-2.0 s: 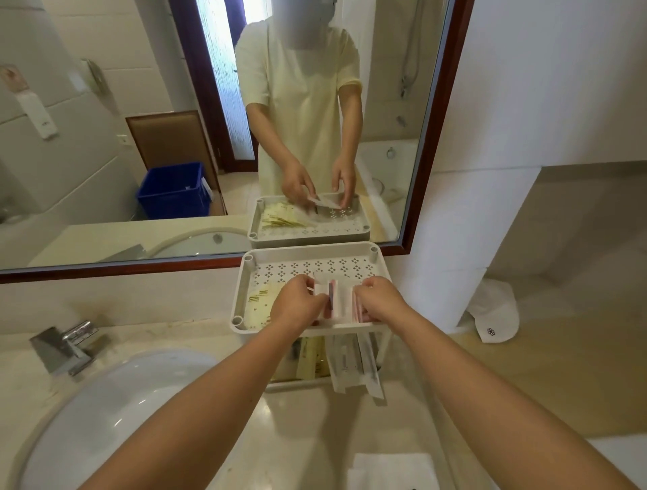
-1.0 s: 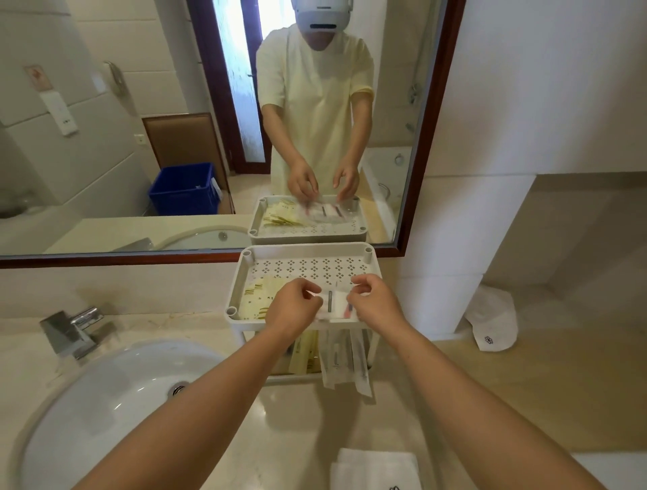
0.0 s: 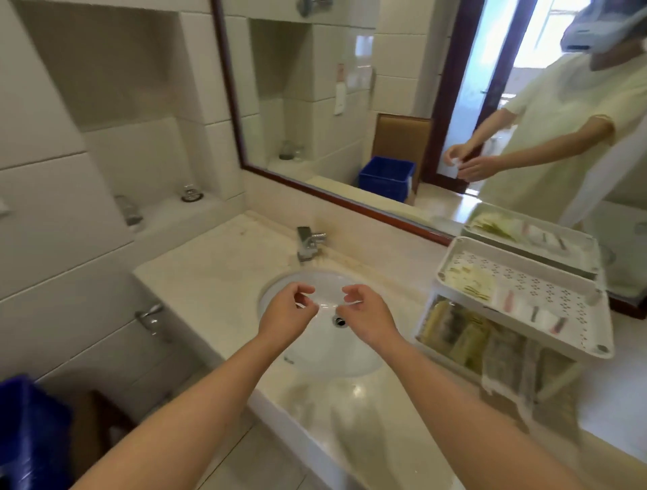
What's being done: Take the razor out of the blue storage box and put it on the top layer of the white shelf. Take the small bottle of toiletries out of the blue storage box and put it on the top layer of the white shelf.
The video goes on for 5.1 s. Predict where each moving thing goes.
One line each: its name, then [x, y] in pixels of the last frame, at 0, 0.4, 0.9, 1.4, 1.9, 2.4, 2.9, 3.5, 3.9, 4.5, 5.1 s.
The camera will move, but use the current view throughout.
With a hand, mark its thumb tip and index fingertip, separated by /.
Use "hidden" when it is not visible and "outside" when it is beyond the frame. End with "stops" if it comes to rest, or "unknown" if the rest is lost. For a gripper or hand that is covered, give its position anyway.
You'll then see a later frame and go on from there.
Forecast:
left hand: [314, 304]/[314, 292] [136, 377]/[134, 359] outside outside outside outside outside outside outside outside outside
right hand: [337, 308]/[340, 290] [171, 368]/[178, 343] outside outside outside outside outside outside outside outside outside

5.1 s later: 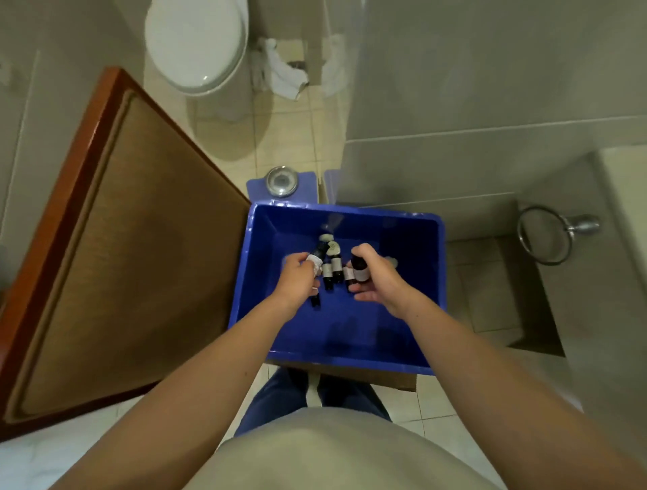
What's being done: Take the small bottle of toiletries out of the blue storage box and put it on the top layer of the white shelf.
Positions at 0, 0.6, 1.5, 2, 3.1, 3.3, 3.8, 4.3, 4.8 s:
small dark bottle with white label: [313, 267] [394, 237] outside hidden hidden hidden hidden outside outside
small dark bottle with white label: [360, 269] [441, 289] outside hidden hidden hidden hidden outside outside
left hand: [309, 262]/[319, 259] [390, 243]/[401, 234] outside unknown
right hand: [352, 250]/[346, 266] [485, 251]/[418, 287] outside unknown

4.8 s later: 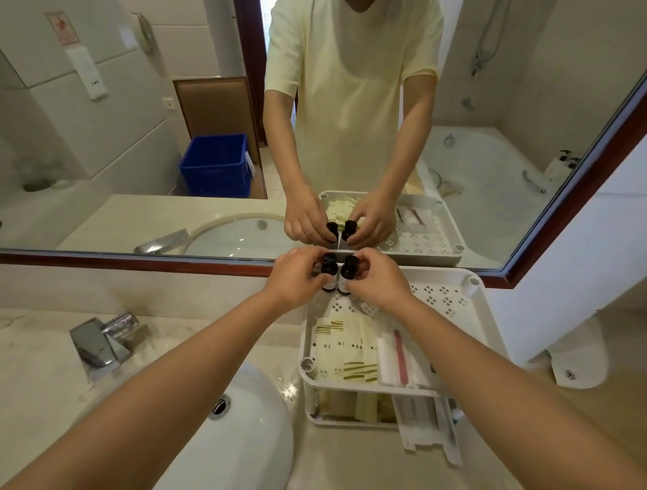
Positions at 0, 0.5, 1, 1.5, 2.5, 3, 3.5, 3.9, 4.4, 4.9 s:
left hand: [332, 274]/[333, 254] [329, 274]/[330, 251] [328, 274]/[328, 249] [309, 314]/[298, 275] outside unknown
right hand: [344, 283]/[347, 266] [340, 277]/[344, 257] [342, 278]/[347, 256] [330, 328]/[345, 282] outside unknown

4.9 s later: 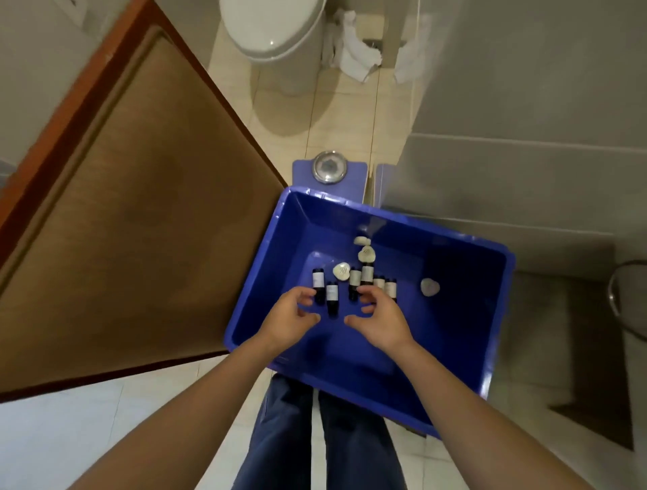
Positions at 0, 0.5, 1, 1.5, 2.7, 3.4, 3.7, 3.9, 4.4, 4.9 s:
small dark bottle with white label: [318, 284] [318, 284] [319, 282] [321, 282] [402, 316] outside hidden hidden hidden hidden
small dark bottle with white label: [332, 297] [332, 297] [331, 296] [333, 296] [422, 334] hidden hidden hidden hidden hidden
left hand: [317, 315]/[313, 292] [318, 293]/[313, 273] [323, 293]/[312, 287] [321, 291]/[310, 293] [422, 306]/[424, 290] unknown
right hand: [345, 317]/[358, 289] [328, 303]/[342, 293] [326, 306]/[338, 309] [328, 311]/[340, 316] [459, 322]/[457, 303] unknown

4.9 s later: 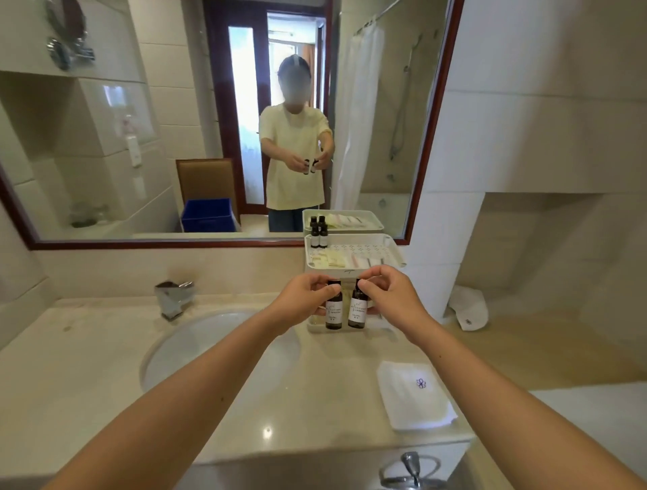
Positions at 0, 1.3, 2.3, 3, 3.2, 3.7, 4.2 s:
small dark bottle with white label: [334, 306] [337, 226] [332, 234] stops
small dark bottle with white label: [358, 305] [350, 228] [340, 233] stops
left hand: [338, 285]/[342, 280] [340, 218]/[339, 214] [334, 223]/[334, 217] [330, 227]/[327, 218] [326, 236]/[321, 230] [297, 269]/[297, 266] [243, 308]/[243, 300]
right hand: [360, 280]/[360, 278] [350, 216]/[348, 212] [341, 226]/[337, 220] [346, 235]/[347, 224] [340, 245]/[341, 235] [312, 279]/[316, 266] [266, 317]/[268, 298]

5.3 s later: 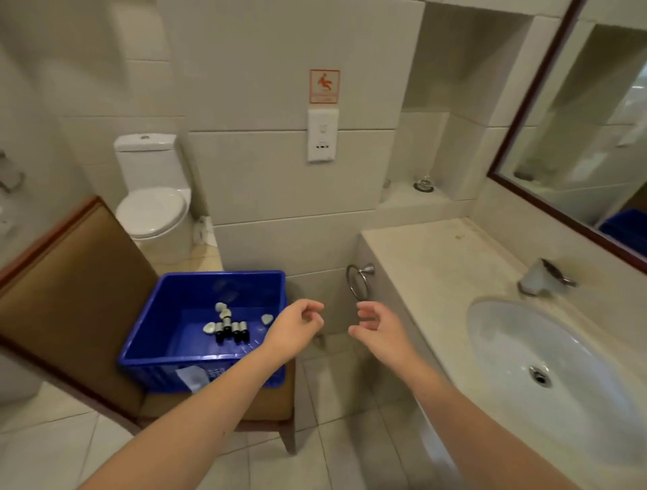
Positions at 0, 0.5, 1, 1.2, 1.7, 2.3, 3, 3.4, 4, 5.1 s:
small dark bottle with cream label: [219, 332] [219, 332] [219, 332] [219, 332] [219, 332] [220, 334] [218, 336] [215, 331] [222, 287] [353, 287]
small dark bottle with cream label: [244, 331] [244, 331] [244, 331] [244, 331] [244, 331] [243, 330] [245, 333] [238, 329] [234, 291] [365, 305]
left hand: [318, 318]/[325, 308] [201, 294]/[208, 286] [181, 296]/[187, 289] [189, 297]/[193, 291] [212, 319]/[213, 313] [219, 339]/[221, 318] [221, 335]/[220, 322] [213, 306]/[221, 325] [221, 267]/[222, 285] [355, 270]/[359, 290]
right hand: [348, 331]/[355, 307] [226, 295]/[240, 277] [210, 296]/[220, 281] [217, 296]/[225, 286] [233, 318]/[241, 311] [236, 334]/[241, 315] [238, 332]/[242, 323] [232, 318]/[236, 317] [223, 285]/[233, 281] [357, 293]/[379, 296]

